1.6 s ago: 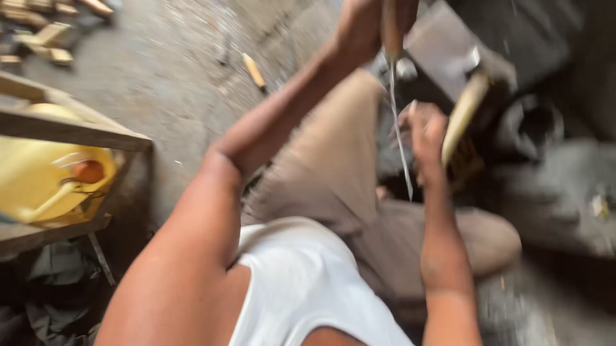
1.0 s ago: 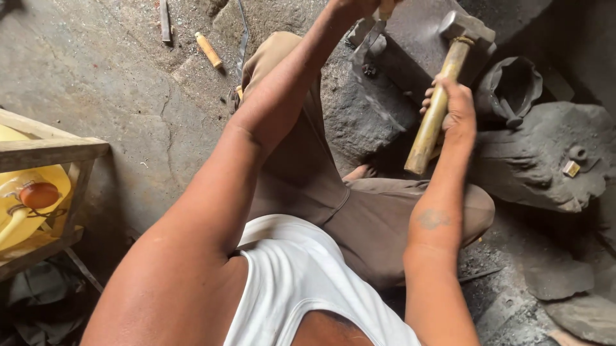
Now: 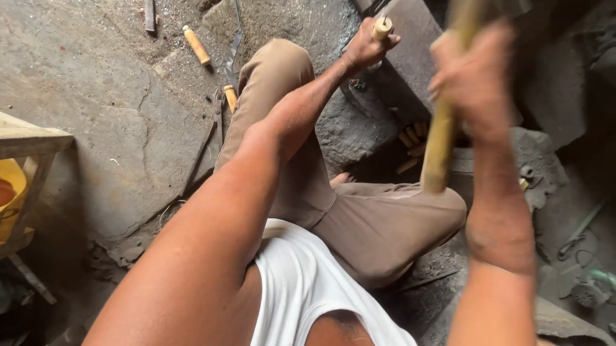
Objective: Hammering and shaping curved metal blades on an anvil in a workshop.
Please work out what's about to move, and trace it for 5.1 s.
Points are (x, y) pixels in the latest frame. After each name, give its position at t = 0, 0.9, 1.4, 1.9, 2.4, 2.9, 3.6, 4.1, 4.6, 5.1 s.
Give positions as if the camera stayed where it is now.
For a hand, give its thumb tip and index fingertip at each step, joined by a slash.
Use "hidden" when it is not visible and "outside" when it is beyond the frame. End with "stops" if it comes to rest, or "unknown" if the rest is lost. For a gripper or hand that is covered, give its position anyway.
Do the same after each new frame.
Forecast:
hammer with wooden handle: (452, 67) (510, 238) (478, 256) (461, 230) (511, 151) (420, 103) (568, 136) (497, 98) (454, 119) (434, 107)
sickle with wooden handle: (377, 40) (381, 81) (363, 108) (378, 82) (370, 92) (368, 81) (389, 67) (392, 74) (391, 63) (374, 76)
left hand: (399, 35)/(384, 43) (418, 53)/(410, 63) (398, 69)/(383, 78) (396, 68)/(382, 79) (397, 73)/(383, 80) (397, 70)/(381, 73) (414, 62)/(403, 61) (414, 66)/(408, 70) (418, 61)/(414, 55) (397, 59)/(383, 72)
right hand: (437, 50)/(448, 56) (464, 219)/(479, 214) (445, 229)/(459, 234) (434, 210)/(450, 212) (502, 170)/(466, 147) (438, 76)/(416, 94) (611, 130)/(565, 109) (496, 84)/(471, 105) (452, 88)/(440, 106) (441, 77)/(437, 93)

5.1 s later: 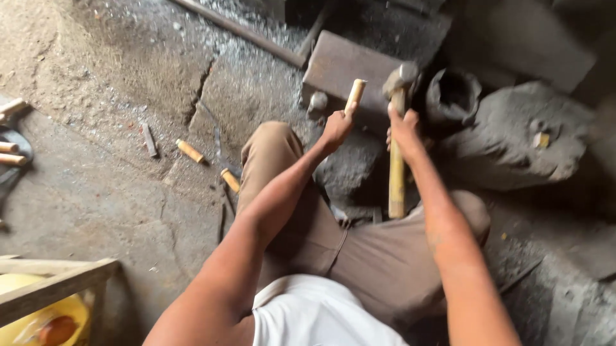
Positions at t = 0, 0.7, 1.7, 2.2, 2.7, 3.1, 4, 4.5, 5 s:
hammer with wooden handle: (398, 133) (387, 125) (395, 104) (376, 122) (394, 128) (389, 127) (381, 115) (375, 122) (413, 114)
sickle with wooden handle: (342, 125) (346, 138) (338, 139) (335, 136) (296, 70) (337, 80) (345, 105) (344, 105) (353, 106)
left hand: (353, 104)/(349, 119) (360, 113)/(358, 133) (352, 105)/(350, 129) (348, 104)/(348, 127) (306, 57)/(306, 55) (340, 130)/(341, 107) (347, 125)/(346, 143) (345, 126)/(347, 144) (342, 132)/(343, 143)
right hand: (392, 105)/(398, 119) (379, 91)/(382, 110) (385, 103)/(390, 114) (366, 106)/(371, 122) (383, 102)/(387, 122) (384, 103)/(386, 118) (381, 101)/(383, 118) (371, 104)/(377, 118) (422, 92)/(417, 107)

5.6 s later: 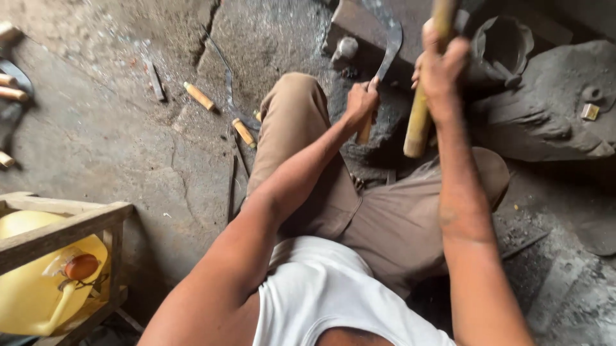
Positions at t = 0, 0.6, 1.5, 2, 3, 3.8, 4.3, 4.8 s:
hammer with wooden handle: (433, 62) (451, 50) (414, 42) (415, 74) (406, 57) (416, 46) outside outside
sickle with wooden handle: (392, 48) (411, 61) (401, 76) (366, 9) (341, 24) (360, 26) (365, 29) (365, 24)
left hand: (376, 75)/(378, 93) (386, 85)/(382, 107) (390, 88)/(384, 111) (357, 39)/(358, 58) outside (356, 34)/(350, 58) stops
right hand: (431, 30)/(437, 44) (452, 16)/(454, 28) (413, 19)/(411, 46) (402, 63)/(426, 59) (342, 70)/(359, 80) (417, 18)/(405, 30) outside outside

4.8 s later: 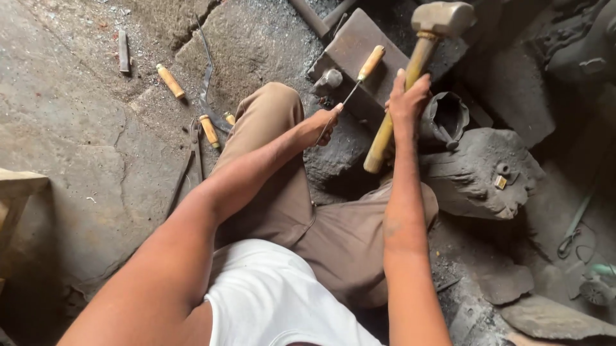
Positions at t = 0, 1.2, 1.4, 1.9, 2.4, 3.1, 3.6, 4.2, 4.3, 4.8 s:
hammer with wooden handle: (410, 82) (374, 96) (375, 101) (368, 102) (367, 106) (382, 103) (537, 94) (451, 95) (402, 101) (390, 106)
curved bare metal blade: (199, 97) (199, 97) (199, 97) (191, 106) (188, 104) (335, 51) (344, 64) (345, 71) stops
right hand: (396, 72)/(404, 80) (359, 89)/(378, 96) (356, 92)/(373, 99) (345, 93)/(356, 102) (346, 94)/(356, 100) (373, 94)/(374, 99) (488, 80)/(507, 74) (427, 95)/(440, 97) (403, 104)/(413, 99) (380, 109)/(391, 110)

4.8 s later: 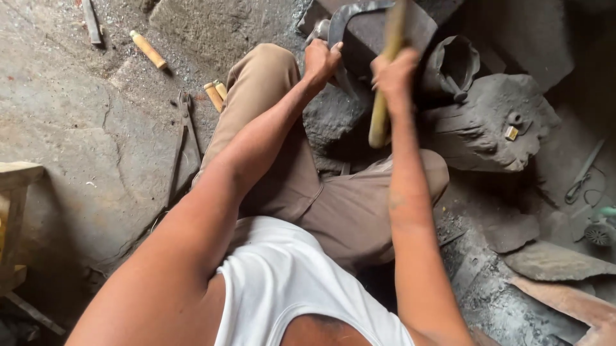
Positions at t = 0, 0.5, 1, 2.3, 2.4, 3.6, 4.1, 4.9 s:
hammer with wooden handle: (393, 53) (399, 88) (392, 87) (384, 76) (387, 85) (379, 83) (375, 84) (395, 85)
curved bare metal blade: (342, 17) outside (336, 35) (326, 57) (324, 55) (318, 42) (315, 91) (305, 74)
left hand: (340, 42)/(331, 53) (331, 16)/(339, 3) (304, 43)/(304, 36) (299, 65)/(293, 66) (296, 57)/(293, 63) (291, 41)/(297, 39) (300, 84)/(316, 73) (283, 82)/(289, 73)
right hand: (383, 56)/(394, 57) (387, 88)/(396, 85) (406, 56)/(396, 77) (385, 53)/(379, 78) (392, 57)/(382, 82) (393, 53)/(377, 80) (386, 58)/(381, 76) (408, 50)/(392, 73)

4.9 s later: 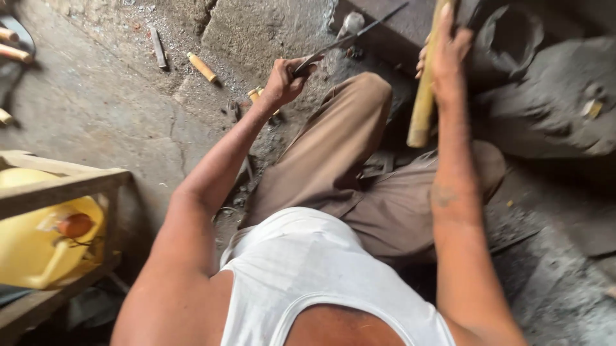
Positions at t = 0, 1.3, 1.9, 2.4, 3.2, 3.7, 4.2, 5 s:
hammer with wooden handle: (435, 53) (421, 46) stops
curved bare metal blade: (322, 53) (304, 49) (344, 37) (445, 61) (332, 31) (308, 48) (308, 11) (288, 43)
short wooden tool handle: (254, 96) (254, 96) (254, 96) (254, 96) (231, 92) (220, 60) (195, 53) (181, 15)
left hand: (312, 68)/(318, 58) (282, 37)/(312, 14) (345, 67)/(337, 24) unknown
right hand: (447, 9)/(432, 41) (316, 81)/(328, 56) (331, 74)/(340, 64) (454, 39)/(436, 46) (345, 40)/(345, 58) (311, 55)/(313, 69) (311, 22)/(318, 41) (293, 56)/(294, 64)

